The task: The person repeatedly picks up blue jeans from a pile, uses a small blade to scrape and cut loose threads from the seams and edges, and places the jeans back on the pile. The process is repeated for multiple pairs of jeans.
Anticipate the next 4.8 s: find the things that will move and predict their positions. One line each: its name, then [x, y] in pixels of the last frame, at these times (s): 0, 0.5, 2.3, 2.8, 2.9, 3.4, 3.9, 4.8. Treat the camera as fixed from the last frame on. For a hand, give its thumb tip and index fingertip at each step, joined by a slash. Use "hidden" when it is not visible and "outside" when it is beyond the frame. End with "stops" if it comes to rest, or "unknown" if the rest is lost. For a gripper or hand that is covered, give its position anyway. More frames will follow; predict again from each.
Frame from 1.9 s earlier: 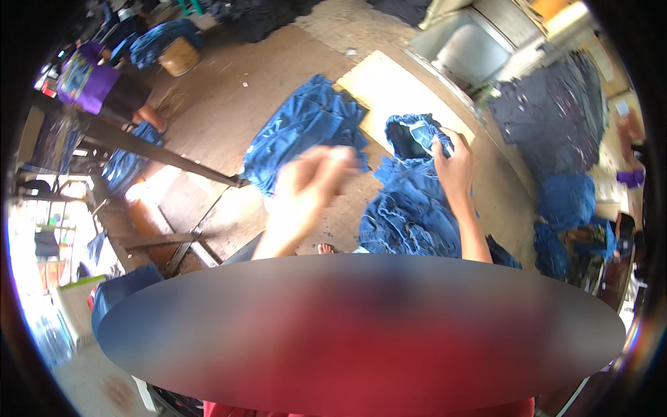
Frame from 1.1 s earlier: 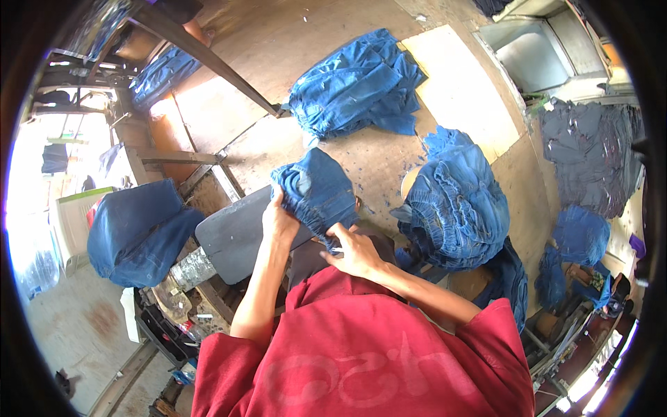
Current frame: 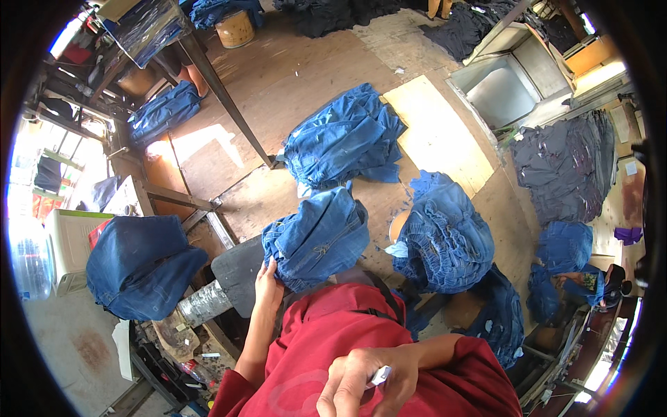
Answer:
blue jeans with elastic waistband: [316, 237] [317, 239] [318, 237] [314, 240] [314, 243] [315, 254] [339, 228] [312, 238]
small white-handled blade: [380, 375] [401, 330] [407, 359] [386, 208] [377, 223] [410, 241] hidden hidden
left hand: [273, 258]/[276, 249] [270, 256]/[274, 248] [287, 263]/[291, 253] [281, 264]/[281, 254] [267, 264]/[270, 255] [260, 268]/[270, 267] [298, 234]/[309, 234] [234, 280]/[238, 288]
right hand: outside [377, 365]/[340, 373] outside [368, 202]/[366, 197] [363, 217]/[361, 218] [392, 240]/[391, 246] [384, 226]/[379, 228] [415, 168]/[418, 186]

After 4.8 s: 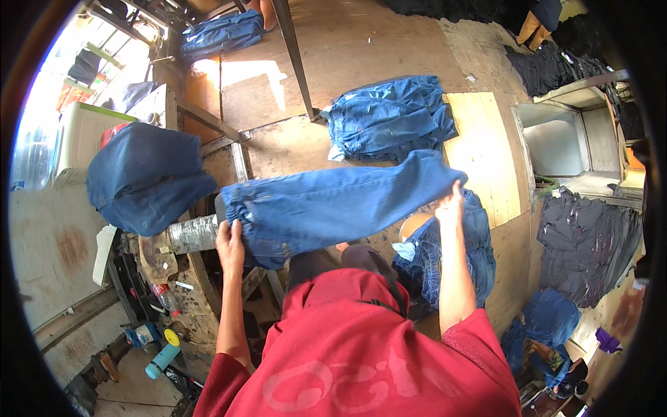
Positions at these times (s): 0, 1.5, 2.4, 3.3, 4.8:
blue jeans with elastic waistband: [328, 206] [295, 215] [314, 216] [302, 214] [304, 215]
small white-handled blade: hidden [337, 223] [339, 209] [327, 194] [330, 200]
left hand: [234, 221]/[235, 229] [363, 234]/[361, 211] [336, 193]/[325, 191] [336, 187]/[329, 184] [337, 186]/[325, 183]
right hand: [456, 179]/[451, 198] [330, 214]/[310, 193] [340, 217]/[342, 210] [328, 202]/[327, 195] [330, 211]/[329, 202]

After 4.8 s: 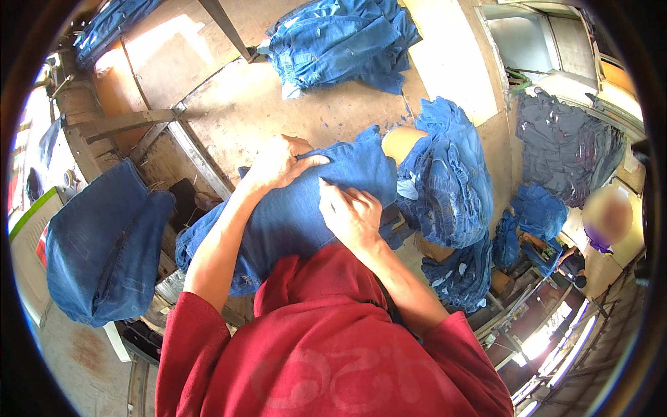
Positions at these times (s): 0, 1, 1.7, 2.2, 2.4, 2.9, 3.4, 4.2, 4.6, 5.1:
blue jeans with elastic waistband: [297, 212] [299, 210] [301, 210] [301, 208] [301, 204] [296, 210] [276, 218] stops
small white-handled blade: [323, 183] [336, 189] [339, 193] [341, 194] [365, 183] [315, 205] [262, 230] [257, 216] [267, 235] [267, 233]
left hand: [326, 163]/[307, 159] [326, 162]/[305, 161] [329, 159]/[301, 160] [322, 160]/[298, 160] [312, 156]/[298, 153] [254, 218]/[241, 197] [248, 204]/[239, 196] [248, 197]/[242, 191] stops
right hand: [328, 197]/[324, 189] [341, 201]/[338, 192] [342, 200]/[341, 195] [343, 200]/[345, 199] [366, 193]/[374, 179] [400, 163]/[406, 172] [274, 239]/[265, 231] [263, 229]/[259, 221] [268, 245]/[265, 235] [270, 241]/[267, 236]

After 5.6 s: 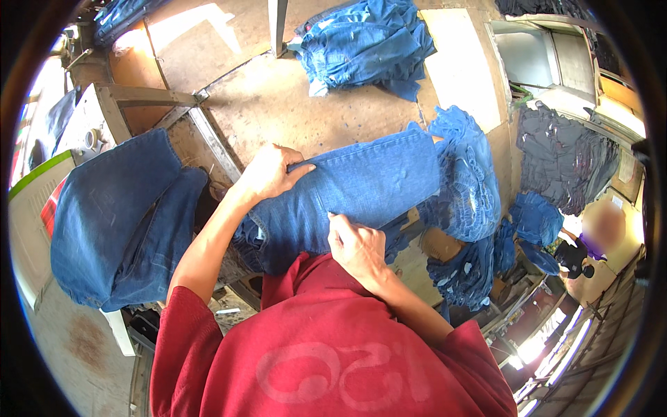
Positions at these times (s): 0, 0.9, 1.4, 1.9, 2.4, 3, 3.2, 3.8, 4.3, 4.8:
small white-handled blade: [331, 217] [355, 188] [350, 179] [344, 179] [339, 189] [351, 204] [366, 185] [357, 191] [348, 195] [341, 190]
left hand: [310, 170]/[298, 168] [308, 214]/[306, 211] [313, 218]/[311, 216] [313, 218]/[309, 218] [316, 200]/[294, 189] [341, 224]/[324, 204] [343, 221]/[336, 213] [323, 213]/[326, 209] [323, 225]/[322, 204] [313, 218]/[310, 207]
right hand: [335, 222]/[335, 220] [333, 197]/[335, 194] [331, 188]/[331, 190] [323, 190]/[326, 193] [325, 196]/[328, 205] [340, 206]/[336, 203] [348, 192]/[359, 196] [345, 194]/[350, 199] [332, 213]/[333, 207] [323, 203]/[326, 200]

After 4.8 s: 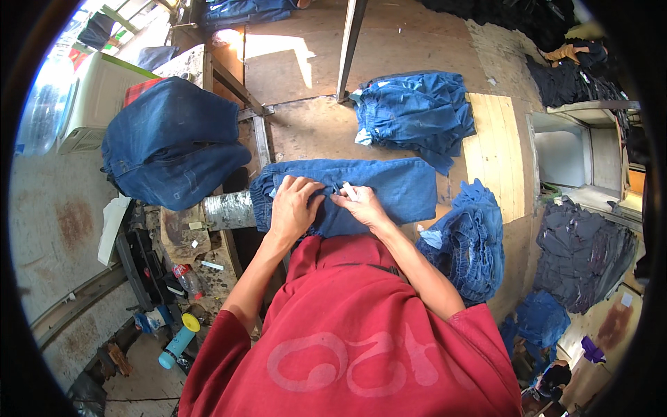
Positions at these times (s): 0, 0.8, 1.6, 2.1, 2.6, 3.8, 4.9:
small white-handled blade: [350, 192] [357, 193] [362, 197] [354, 199] [357, 198] [353, 203] [360, 202]
left hand: [320, 197]/[321, 187] [325, 204]/[325, 195] [329, 199]/[331, 201] stops
right hand: [332, 195]/[336, 199] [338, 195]/[341, 200] [344, 200]/[345, 201] [337, 204]/[341, 205] [341, 204]/[342, 205] stops

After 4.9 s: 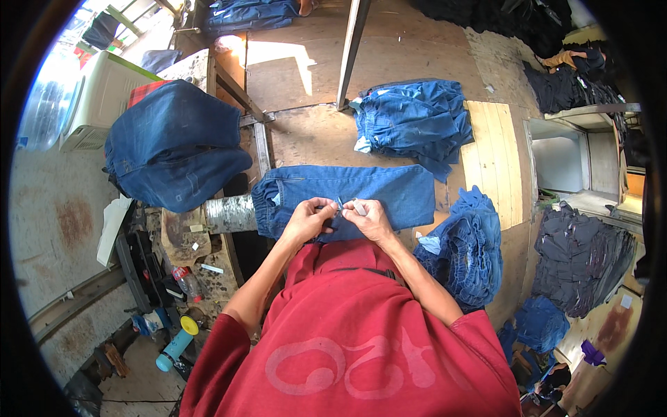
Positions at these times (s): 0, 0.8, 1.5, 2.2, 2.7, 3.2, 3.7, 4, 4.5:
blue jeans with elastic waistband: [341, 195] [340, 194] [337, 194] [314, 188] [352, 196] [336, 196] stops
small white-handled blade: [360, 207] [361, 202] [365, 192] [206, 223] [266, 193] [368, 207] hidden hidden hidden
flat metal scraper blade: [197, 227] [197, 227] [197, 227] [197, 227] [256, 217] [342, 204] [349, 199] [343, 201] [351, 204]
left hand: [331, 205]/[331, 210] [333, 203]/[335, 209] [338, 200]/[341, 208] [354, 210]/[357, 206] [341, 209]/[342, 208] [344, 225]/[335, 204] [340, 222]/[325, 209] stops
right hand: [343, 210]/[343, 211] [345, 207]/[345, 210] [348, 192]/[349, 188] [207, 225]/[206, 215] [255, 200]/[250, 191] [355, 203]/[365, 206] [355, 196]/[364, 200] [356, 196]/[367, 201] [358, 198]/[369, 203]

